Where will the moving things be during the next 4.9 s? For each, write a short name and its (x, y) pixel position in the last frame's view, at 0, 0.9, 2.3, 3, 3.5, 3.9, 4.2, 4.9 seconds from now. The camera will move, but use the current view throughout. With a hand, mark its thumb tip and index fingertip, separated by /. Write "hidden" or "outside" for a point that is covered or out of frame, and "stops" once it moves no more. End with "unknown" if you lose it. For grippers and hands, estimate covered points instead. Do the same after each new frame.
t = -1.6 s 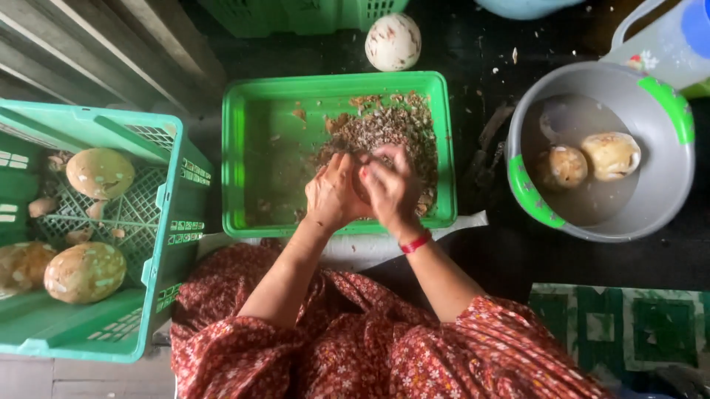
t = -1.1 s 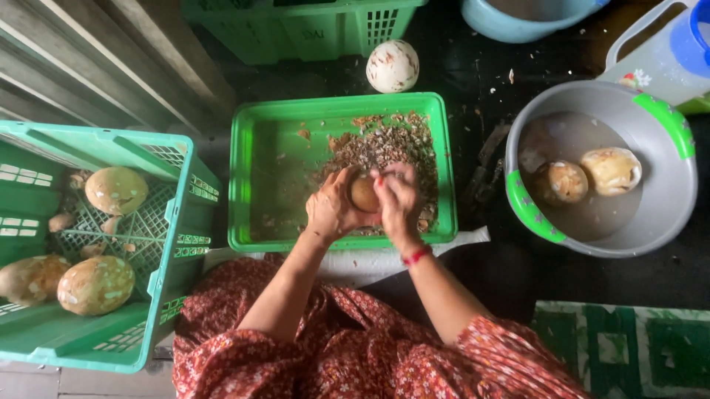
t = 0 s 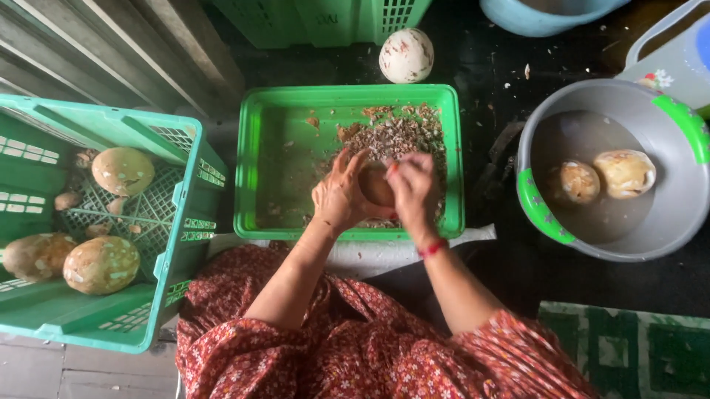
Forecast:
small metal peeling knife: hidden (370, 165) (380, 143) (374, 155) (379, 146) (385, 143) (349, 186) (372, 159)
right hand: (388, 174)/(383, 167) (377, 178)/(375, 182) (378, 168)/(377, 173) (379, 175)/(378, 179) (383, 156)/(377, 161) (379, 161)/(374, 166) (367, 191)/(367, 186) (374, 166)/(375, 165)

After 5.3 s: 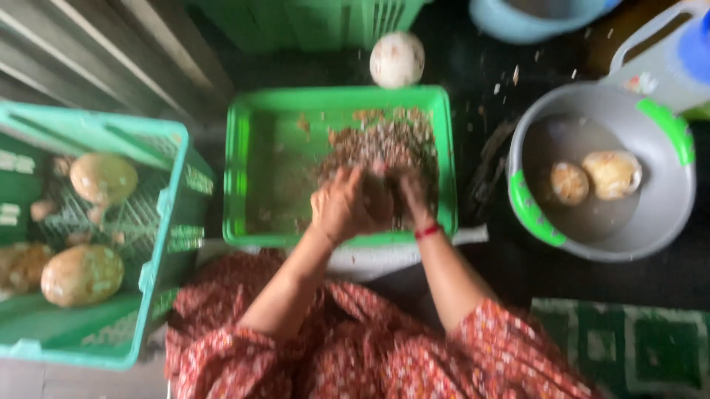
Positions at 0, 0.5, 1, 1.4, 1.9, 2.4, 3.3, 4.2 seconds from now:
small metal peeling knife: (378, 155) (374, 154) (381, 141) (381, 148) (378, 146) (382, 149) (390, 160) (387, 156)
left hand: (379, 226)/(369, 171) (384, 229)/(360, 175) (384, 230)/(363, 169) (389, 227)/(364, 173) (389, 227)/(367, 171) (390, 227)/(366, 170) (387, 228)/(360, 180) (393, 233)/(363, 171)
right hand: (384, 173)/(377, 183) (370, 171)/(368, 172) (379, 157)/(374, 159) (378, 159)/(372, 168) (379, 163)/(374, 172) (380, 161)/(373, 170) (391, 168)/(384, 172) (377, 166)/(372, 169)

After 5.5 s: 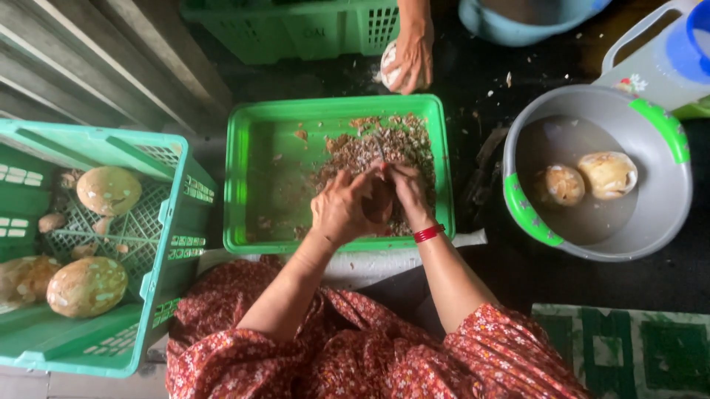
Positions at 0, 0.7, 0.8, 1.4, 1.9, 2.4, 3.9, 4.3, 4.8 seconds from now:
brown coconut kernel: (377, 202) (373, 193) (368, 193) (374, 198) (374, 208) (380, 202) (364, 200) (360, 202) (376, 204)
small metal peeling knife: (379, 150) (377, 143) (374, 148) (369, 149) (381, 152) (384, 150) (364, 193) (343, 194) (372, 151)
right hand: (375, 166)/(370, 165) (378, 160)/(372, 156) (370, 170)/(366, 163) (367, 169)/(371, 179) (375, 163)/(367, 167) (379, 160)/(373, 162) (369, 188)/(369, 189) (362, 196)/(363, 192) (373, 168)/(374, 173)

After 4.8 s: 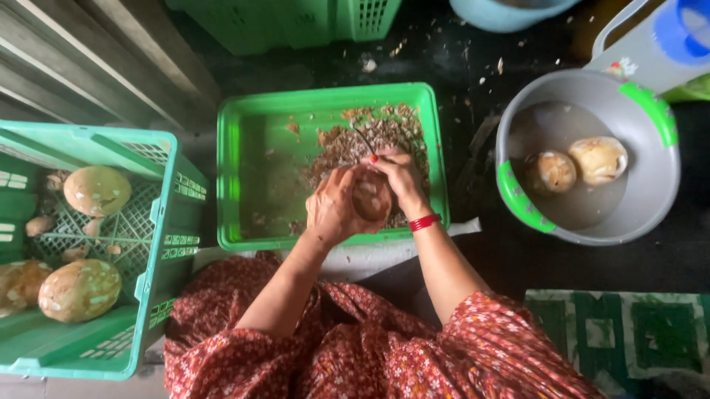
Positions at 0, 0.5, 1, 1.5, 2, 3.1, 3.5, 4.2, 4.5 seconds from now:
brown coconut kernel: (371, 195) (367, 182) (369, 193) (371, 190) (373, 192) (378, 198) (366, 175) (371, 181) (363, 184)
small metal peeling knife: (365, 142) (374, 132) (377, 150) (388, 140) (387, 149) (383, 152) (382, 128) (378, 136) (371, 143)
left hand: (380, 226)/(361, 167) (379, 207)/(356, 163) (379, 194)/(363, 168) (382, 218)/(351, 169) (375, 221)/(359, 169) (378, 220)/(375, 169) (375, 207)/(362, 157) (380, 214)/(365, 161) (370, 208)/(360, 175)
right hand: (366, 158)/(368, 164) (371, 153)/(370, 163) (369, 153)/(365, 158) (379, 151)/(383, 152) (383, 167)/(383, 165) (380, 157)/(371, 156) (383, 155)/(373, 153) (376, 158)/(372, 166) (363, 172)/(361, 166)

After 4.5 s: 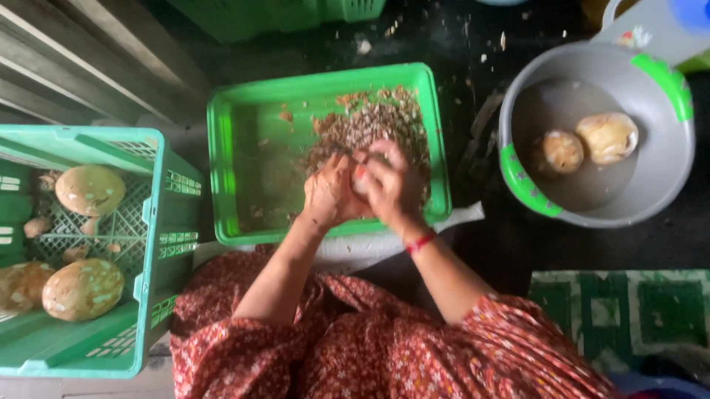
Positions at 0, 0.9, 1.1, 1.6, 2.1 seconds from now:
brown coconut kernel: (359, 182) (360, 183) (377, 179) (363, 178) (371, 184)
small metal peeling knife: (367, 139) (346, 162) (382, 128) (387, 129) (373, 134)
left hand: (368, 206)/(357, 172) (380, 199)/(374, 172) (386, 203)/(372, 156) (376, 206)/(371, 159) (383, 216)/(363, 154)
right hand: (359, 170)/(357, 163) (369, 176)/(370, 168) (384, 146)/(383, 146) (380, 150)/(375, 148) (390, 150)/(382, 149)

